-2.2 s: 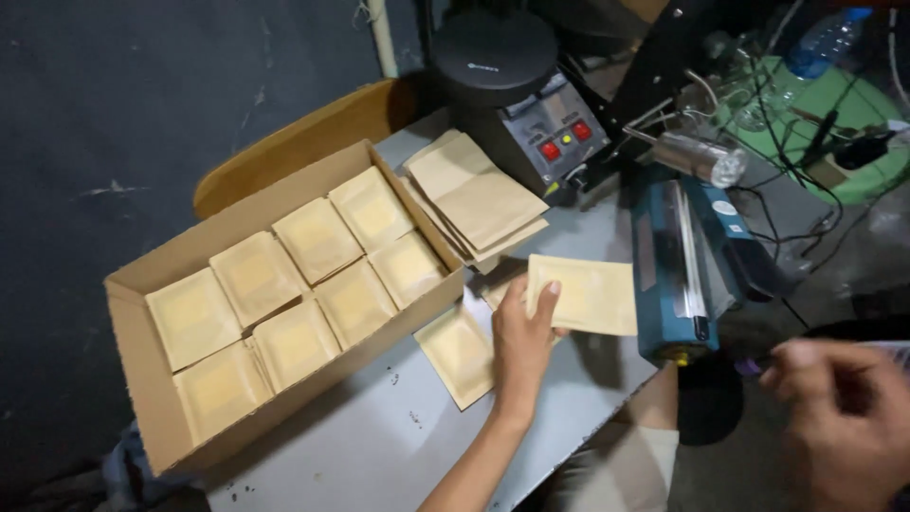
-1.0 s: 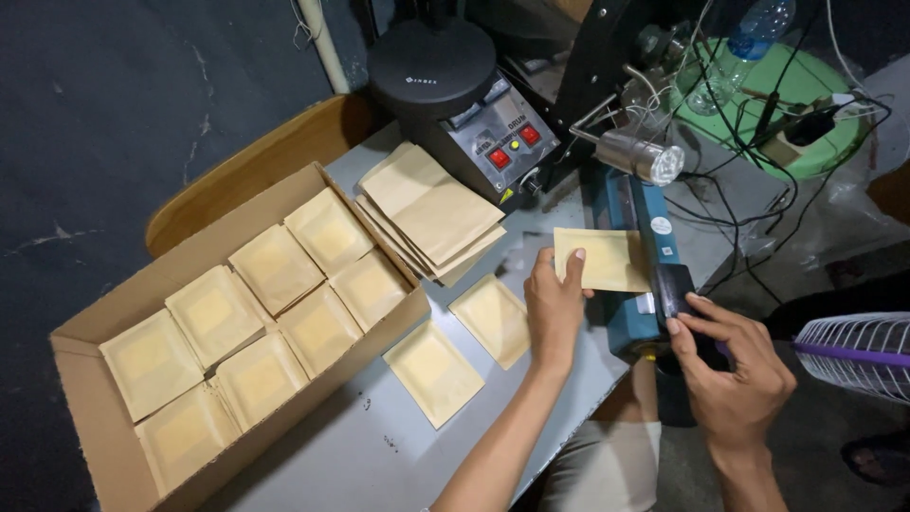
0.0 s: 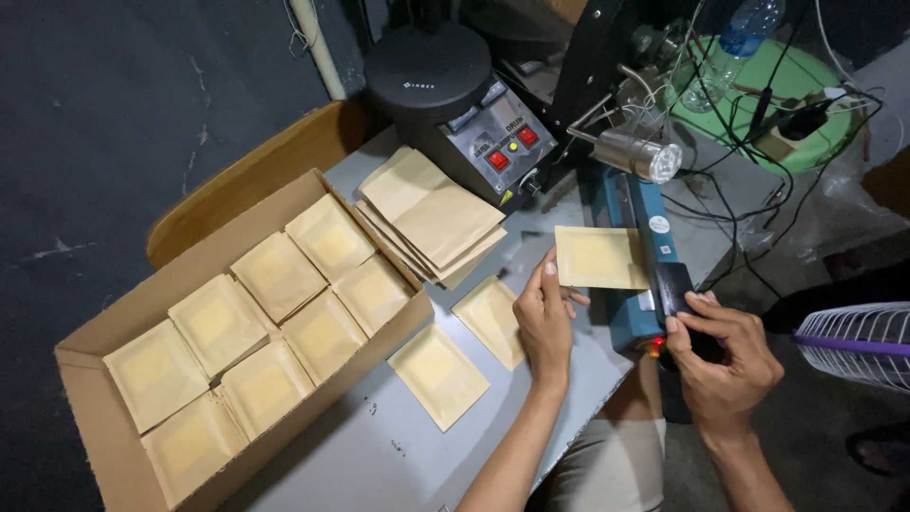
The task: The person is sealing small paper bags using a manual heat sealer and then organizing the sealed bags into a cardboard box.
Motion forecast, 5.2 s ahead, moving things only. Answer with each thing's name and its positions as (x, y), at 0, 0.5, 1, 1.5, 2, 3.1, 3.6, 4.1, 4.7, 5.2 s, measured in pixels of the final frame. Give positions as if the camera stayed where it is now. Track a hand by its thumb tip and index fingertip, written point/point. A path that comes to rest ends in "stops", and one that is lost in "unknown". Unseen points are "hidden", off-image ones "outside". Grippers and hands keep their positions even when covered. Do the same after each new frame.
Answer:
tan paper sachet: (601, 257) (603, 258) (600, 259) (601, 259) (602, 258) (579, 261) (605, 253) stops
teal heat sealer with hinged arm: (658, 255) (659, 255) (658, 255) (657, 255) (657, 257) (679, 234) (667, 242) (665, 251) stops
left hand: (548, 266)/(559, 248) (551, 269)/(558, 248) (551, 272)/(558, 251) (550, 272)/(555, 250) (600, 299)/(563, 245) (542, 255)/(545, 257) (575, 237)/(567, 236) (578, 236)/(565, 232) (568, 242)/(563, 233) (570, 256)/(560, 240)
right hand: (674, 315)/(684, 311) (673, 314)/(684, 313) (673, 316)/(683, 312) (670, 318)/(682, 312) (672, 318)/(682, 314) (715, 279)/(720, 270) (692, 304)/(699, 287) (684, 313)/(689, 301) stops

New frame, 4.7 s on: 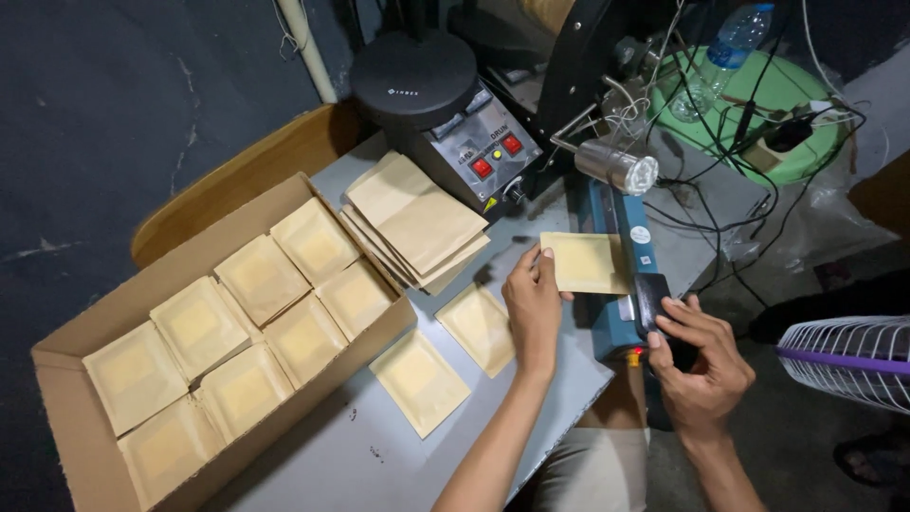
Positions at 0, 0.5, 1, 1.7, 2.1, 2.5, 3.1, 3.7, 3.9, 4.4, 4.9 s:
tan paper sachet: (586, 263) (586, 262) (587, 263) (586, 263) (586, 263) (585, 263) (414, 393) (374, 449) stops
teal heat sealer with hinged arm: (640, 265) (640, 266) (641, 267) (640, 266) (639, 267) (641, 265) (651, 241) stops
left hand: (545, 254)/(543, 244) (547, 268)/(539, 251) (548, 270)/(538, 251) (549, 271)/(540, 251) (550, 271)/(537, 251) (546, 270)/(548, 273) (357, 396)/(369, 398) (310, 441)/(307, 434) (305, 443)/(302, 441) (306, 446)/(300, 443) (309, 446)/(305, 433)
right hand: (653, 329)/(662, 318) (654, 332)/(661, 319) (653, 334)/(663, 323) (652, 332)/(661, 321) (652, 333)/(661, 319) (658, 335)/(664, 319) (609, 364)/(598, 365) (451, 278)/(396, 262) (440, 282)/(404, 268) (357, 242)/(351, 201) (399, 272)/(368, 229)

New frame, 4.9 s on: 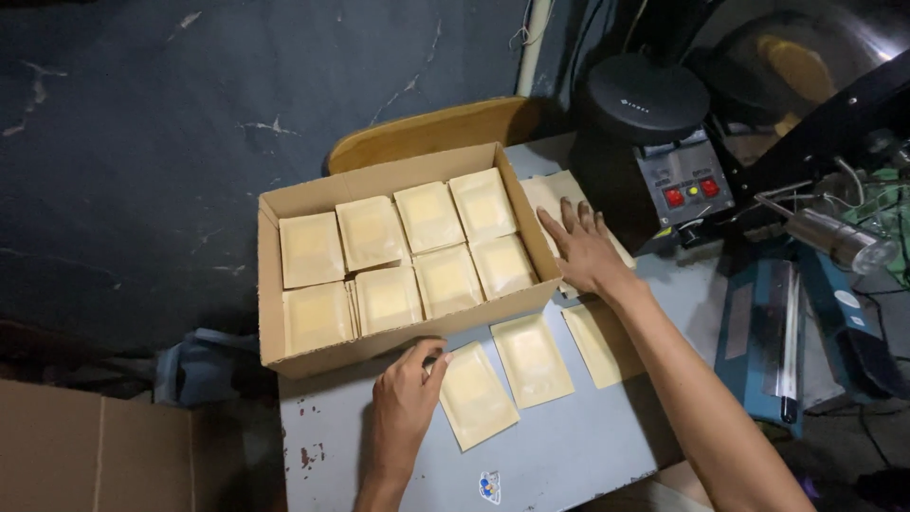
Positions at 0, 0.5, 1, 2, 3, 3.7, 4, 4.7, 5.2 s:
left hand: (447, 360)/(443, 349) (431, 347)/(422, 333) (433, 333)/(428, 328) (448, 329)/(444, 318) (446, 328)/(442, 319) (428, 337)/(431, 313) stops
right hand: (551, 257)/(539, 209) (556, 256)/(547, 209) (558, 233)/(547, 209) (647, 280)/(648, 271) (630, 278)/(648, 258) (622, 266)/(648, 259) (621, 265)/(643, 258) (493, 250)/(498, 239) (481, 206)/(494, 207)

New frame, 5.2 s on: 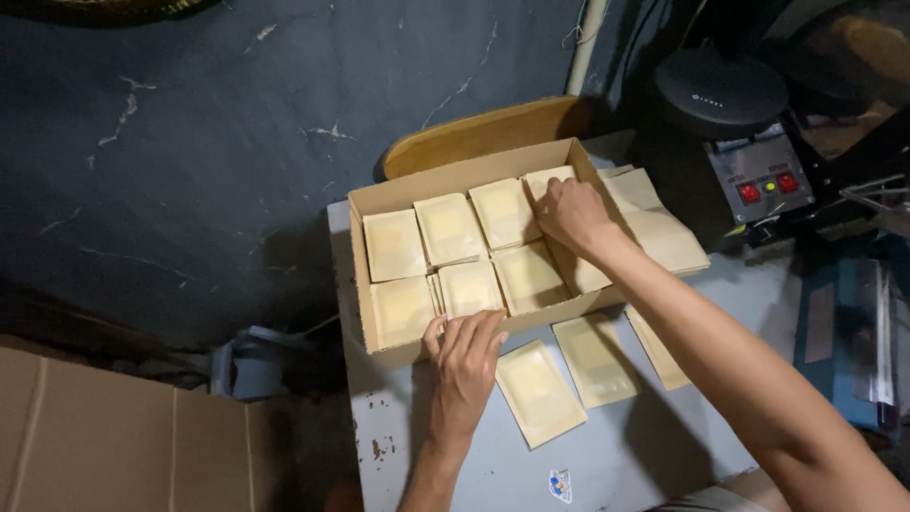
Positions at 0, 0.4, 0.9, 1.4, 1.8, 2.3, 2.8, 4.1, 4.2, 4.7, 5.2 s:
tan paper sachet: (552, 192) (554, 190) (580, 161) (573, 270) (594, 294) (665, 391) (703, 324) (843, 338) (849, 338) (842, 325) (848, 327)
teal heat sealer with hinged arm: (893, 330) (893, 330) (893, 330) (893, 330) (893, 330) (893, 330) (893, 330) (893, 330) outside (896, 355) (890, 357)
left hand: (506, 336)/(506, 313) (508, 337)/(506, 314) (510, 338)/(508, 315) (540, 272)/(517, 249) (563, 277)/(572, 287) (657, 334)/(648, 352) (662, 329)/(655, 325) (814, 326)/(810, 337) (822, 324)/(812, 341) (819, 312)/(812, 322) (822, 311)/(798, 300)
right hand: (544, 205)/(557, 206) (548, 214)/(552, 209) (593, 173)/(588, 183) (589, 259)/(591, 244) (655, 259)/(636, 271) (678, 344)/(674, 331) (734, 347)/(737, 324) outside outside outside outside

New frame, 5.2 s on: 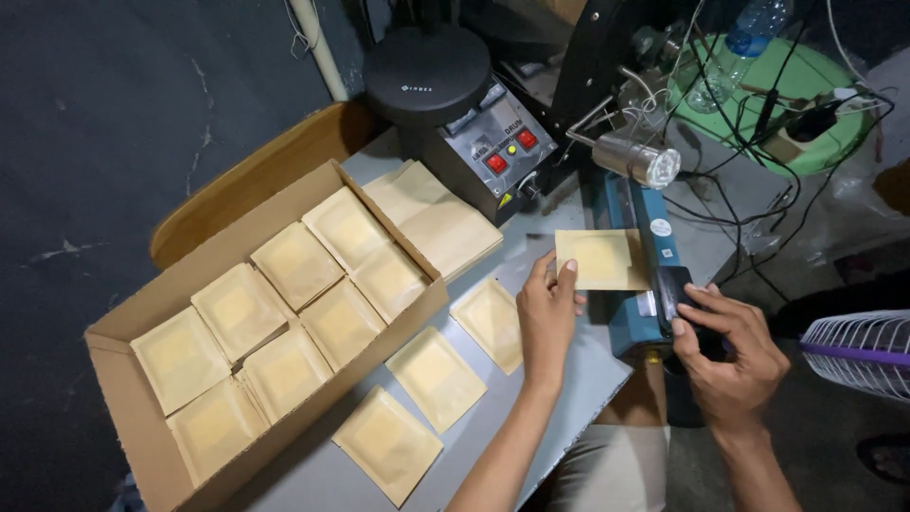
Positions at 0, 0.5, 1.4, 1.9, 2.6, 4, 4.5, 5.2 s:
tan paper sachet: (603, 260) (603, 257) (596, 258) (596, 259) (607, 261) (580, 264) (586, 267) (603, 256)
left hand: (568, 263)/(559, 252) (557, 276)/(555, 250) (554, 291)/(556, 255) (552, 293)/(556, 255) (573, 295)/(568, 258) (553, 274)/(552, 265) (550, 250)/(548, 250) (570, 239)/(567, 239)
right hand: (678, 318)/(685, 306) (678, 317)/(684, 307) (674, 323)/(681, 310) (676, 321)/(681, 310) (682, 327)/(687, 315) (710, 304)/(709, 291) (712, 290)/(704, 279) (682, 317)/(684, 304)

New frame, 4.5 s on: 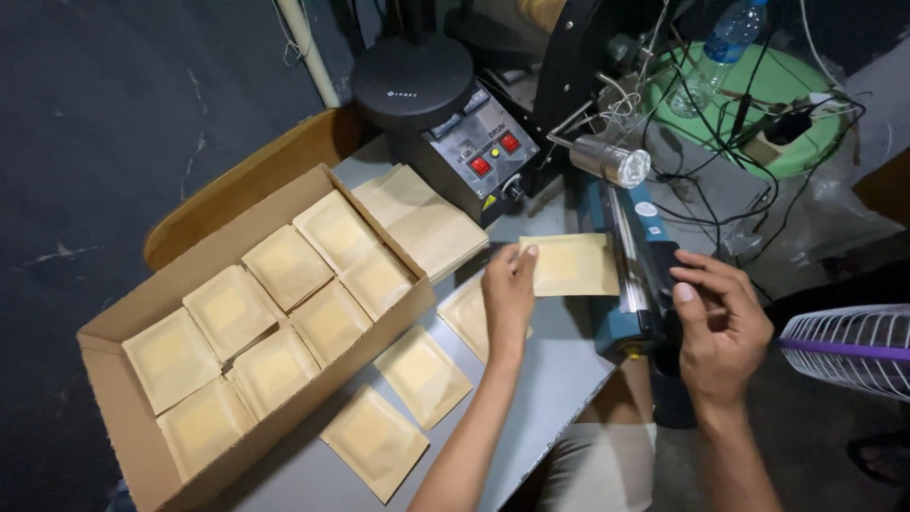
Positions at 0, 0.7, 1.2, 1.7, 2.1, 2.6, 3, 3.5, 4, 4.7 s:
tan paper sachet: (569, 265) (585, 253) stops
teal heat sealer with hinged arm: (648, 245) (638, 252) (639, 254) stops
left hand: (533, 248)/(532, 248) (553, 237)/(551, 238) (549, 237)/(542, 233) (537, 268)/(541, 248) (538, 276)/(538, 253) (535, 277)/(536, 254) (536, 279)/(536, 256) (536, 279)/(538, 254) (535, 279)/(537, 255) (550, 278)/(535, 254)
right hand: (684, 282)/(676, 273) (658, 310)/(660, 298) (657, 314)/(659, 302) (659, 318)/(663, 304) stops

